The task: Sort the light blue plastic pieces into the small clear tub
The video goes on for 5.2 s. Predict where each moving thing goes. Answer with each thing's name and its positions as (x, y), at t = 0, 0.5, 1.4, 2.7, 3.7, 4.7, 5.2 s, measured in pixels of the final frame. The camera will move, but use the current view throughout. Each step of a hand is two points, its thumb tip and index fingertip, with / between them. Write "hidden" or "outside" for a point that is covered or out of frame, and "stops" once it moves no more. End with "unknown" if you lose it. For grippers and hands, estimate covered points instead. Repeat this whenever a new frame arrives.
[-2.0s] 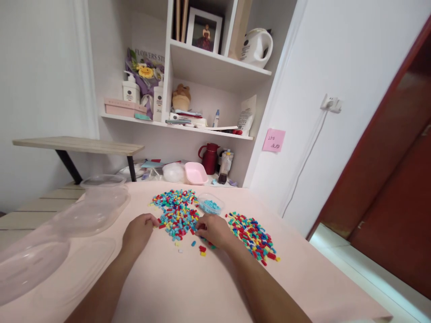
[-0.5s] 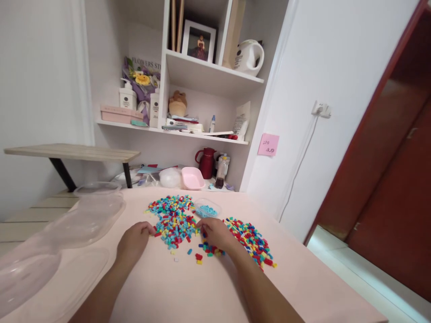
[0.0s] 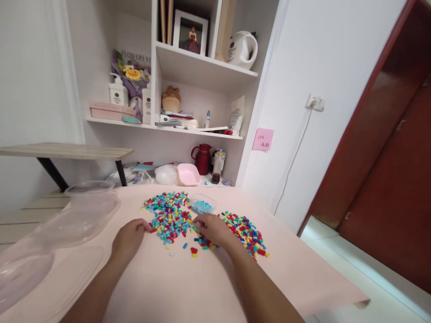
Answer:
right hand: (200, 230)/(193, 226) (199, 231)/(192, 230) (212, 201)/(211, 198) (191, 234)/(191, 233) (196, 225)/(191, 222) (194, 223)/(189, 225) (196, 231)/(185, 234)

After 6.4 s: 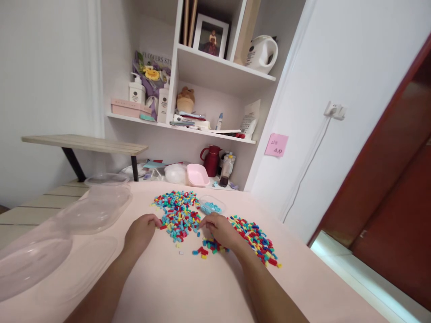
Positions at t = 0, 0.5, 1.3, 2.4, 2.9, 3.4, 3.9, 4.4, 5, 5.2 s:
light blue plastic piece: hidden hidden hidden (198, 224) (203, 213) (213, 205) hidden hidden hidden hidden
right hand: (210, 227)/(200, 229) (206, 228)/(197, 227) (202, 228)/(198, 226) (204, 230)/(198, 228) (208, 217)/(204, 217) (215, 207)/(211, 209) (198, 235)/(194, 234) (219, 204)/(217, 200) (193, 233)/(180, 233) (191, 240)/(175, 240)

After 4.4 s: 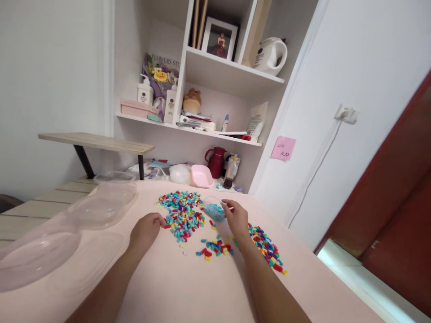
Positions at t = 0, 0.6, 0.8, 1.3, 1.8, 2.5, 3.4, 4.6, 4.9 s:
small bunch of mixed-color plastic pieces: (215, 248) (215, 248) (215, 248) (215, 248) (215, 248) (215, 248) (207, 258) (228, 258) (228, 258)
right hand: (224, 205)/(221, 202) (197, 233)/(184, 233) (195, 240)/(179, 239) (202, 231)/(192, 229) (201, 235)/(195, 235) (198, 240)/(182, 242) (197, 257)/(198, 253) (208, 238)/(206, 238) (218, 253)/(218, 251)

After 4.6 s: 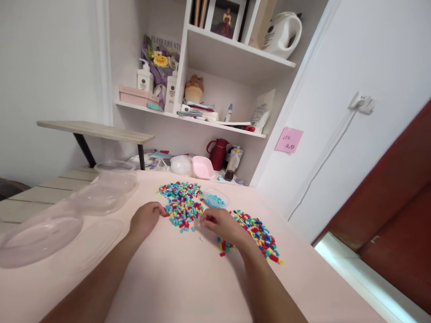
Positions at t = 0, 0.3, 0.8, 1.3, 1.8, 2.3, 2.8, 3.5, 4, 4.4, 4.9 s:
light blue plastic piece: hidden hidden hidden (194, 228) (227, 189) hidden hidden hidden hidden hidden hidden
right hand: (206, 227)/(204, 227) (215, 241)/(215, 240) (197, 236)/(193, 228) (198, 234)/(194, 231) (229, 191)/(226, 188) (209, 207)/(202, 207) (196, 227)/(184, 231) (203, 231)/(199, 231) (209, 209)/(206, 209) (230, 193)/(227, 188) (214, 212)/(212, 214)

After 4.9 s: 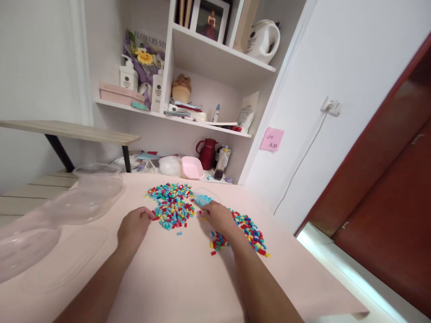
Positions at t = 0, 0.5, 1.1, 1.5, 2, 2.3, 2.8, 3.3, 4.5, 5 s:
right hand: (204, 212)/(202, 214) (206, 220)/(205, 221) (197, 216)/(190, 216) (203, 216)/(197, 220) (185, 234)/(178, 234) (187, 232)/(182, 235) (183, 238)/(179, 237) (221, 191)/(219, 188) (219, 193)/(215, 189) (194, 220)/(185, 218)

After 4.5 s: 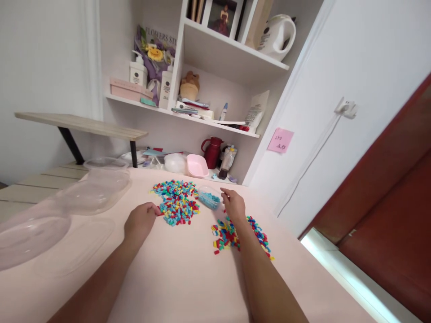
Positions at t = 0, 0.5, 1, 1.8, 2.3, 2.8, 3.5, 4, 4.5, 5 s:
light blue plastic piece: hidden hidden hidden (199, 216) (220, 186) hidden hidden hidden hidden hidden
right hand: (224, 192)/(221, 188) (198, 217)/(190, 215) (204, 216)/(197, 214) (202, 221)/(199, 219) (222, 191)/(220, 188) (204, 212)/(200, 212) (205, 206)/(205, 206) (215, 200)/(210, 199) (200, 224)/(199, 224) (223, 194)/(218, 191)

